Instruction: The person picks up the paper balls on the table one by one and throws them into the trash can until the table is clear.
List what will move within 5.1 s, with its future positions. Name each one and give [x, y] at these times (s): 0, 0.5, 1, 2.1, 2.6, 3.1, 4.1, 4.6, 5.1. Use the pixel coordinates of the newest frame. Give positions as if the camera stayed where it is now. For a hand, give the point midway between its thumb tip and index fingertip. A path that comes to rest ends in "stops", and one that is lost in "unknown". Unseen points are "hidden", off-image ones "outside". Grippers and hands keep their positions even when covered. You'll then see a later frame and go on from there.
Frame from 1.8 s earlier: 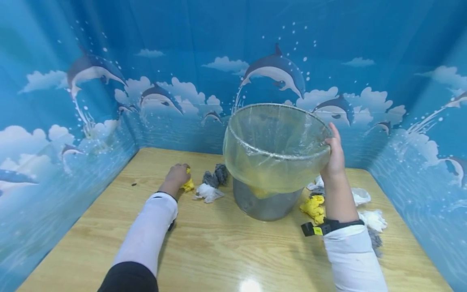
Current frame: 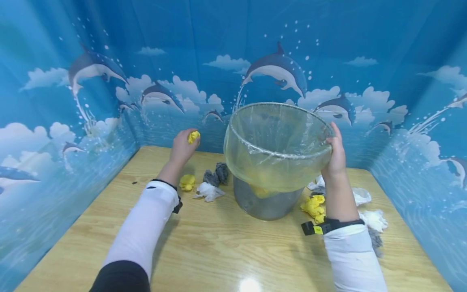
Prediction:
yellow crumpled paper ball: [193, 137] [197, 123] [216, 110] [269, 119] [268, 140] hidden hidden hidden hidden
left hand: [197, 134] [201, 118] [222, 106] [278, 115] [282, 110] [277, 111] [236, 105] [208, 115] [193, 143]

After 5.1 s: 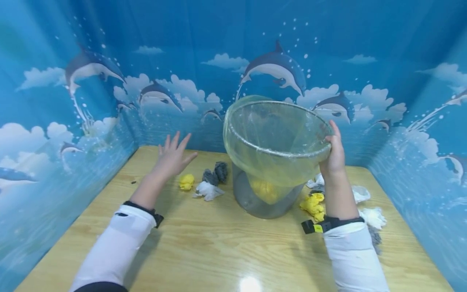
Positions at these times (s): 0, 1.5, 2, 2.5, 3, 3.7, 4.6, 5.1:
yellow crumpled paper ball: [187, 182] [187, 182] [189, 186] [189, 187] [188, 188] [187, 176] [194, 140] [209, 117]
left hand: [192, 143] [190, 183] [190, 187] [189, 190] [189, 192] [188, 175] [197, 137] [213, 113]

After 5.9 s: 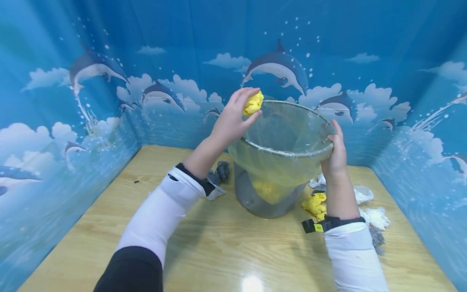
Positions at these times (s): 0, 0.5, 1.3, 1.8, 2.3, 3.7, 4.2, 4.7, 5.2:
yellow crumpled paper ball: [253, 104] [271, 112] hidden hidden hidden hidden hidden hidden hidden
left hand: [259, 101] [278, 109] [277, 106] [268, 106] unknown

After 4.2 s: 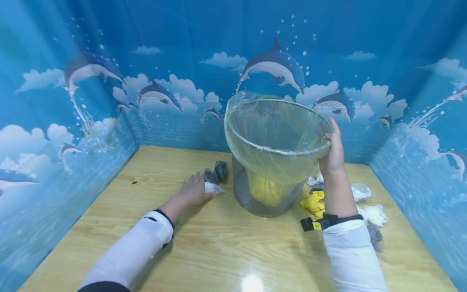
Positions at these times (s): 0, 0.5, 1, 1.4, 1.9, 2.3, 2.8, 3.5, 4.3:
white crumpled paper ball: [212, 189] [211, 190] [209, 186] [208, 173] [201, 153] [202, 131] [210, 111] [237, 96] [275, 117]
left hand: [207, 183] [204, 191] [204, 185] [204, 172] [198, 150] [198, 128] [206, 107] [232, 90] [273, 111]

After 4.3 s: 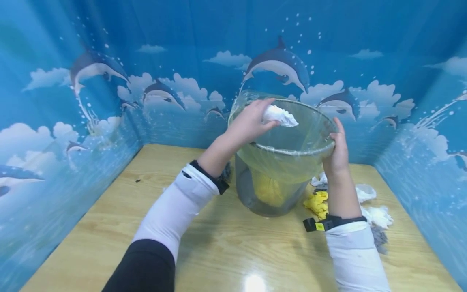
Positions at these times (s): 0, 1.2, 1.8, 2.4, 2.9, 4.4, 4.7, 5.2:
left hand: [277, 110] [278, 104] [254, 100] [215, 108] [212, 123] [224, 171] [225, 174] [221, 179]

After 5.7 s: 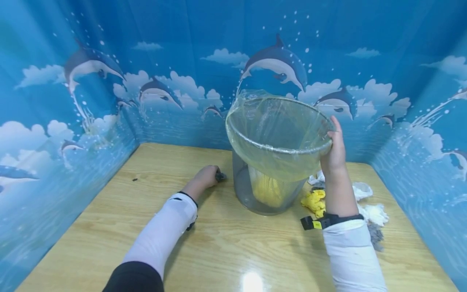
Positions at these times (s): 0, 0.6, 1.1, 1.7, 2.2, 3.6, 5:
dark grey crumpled paper: [220, 175] [214, 163] [208, 140] [200, 113] [221, 93] [268, 135] hidden
left hand: [217, 177] [211, 166] [209, 139] [202, 109] [224, 87] [270, 101] [232, 110]

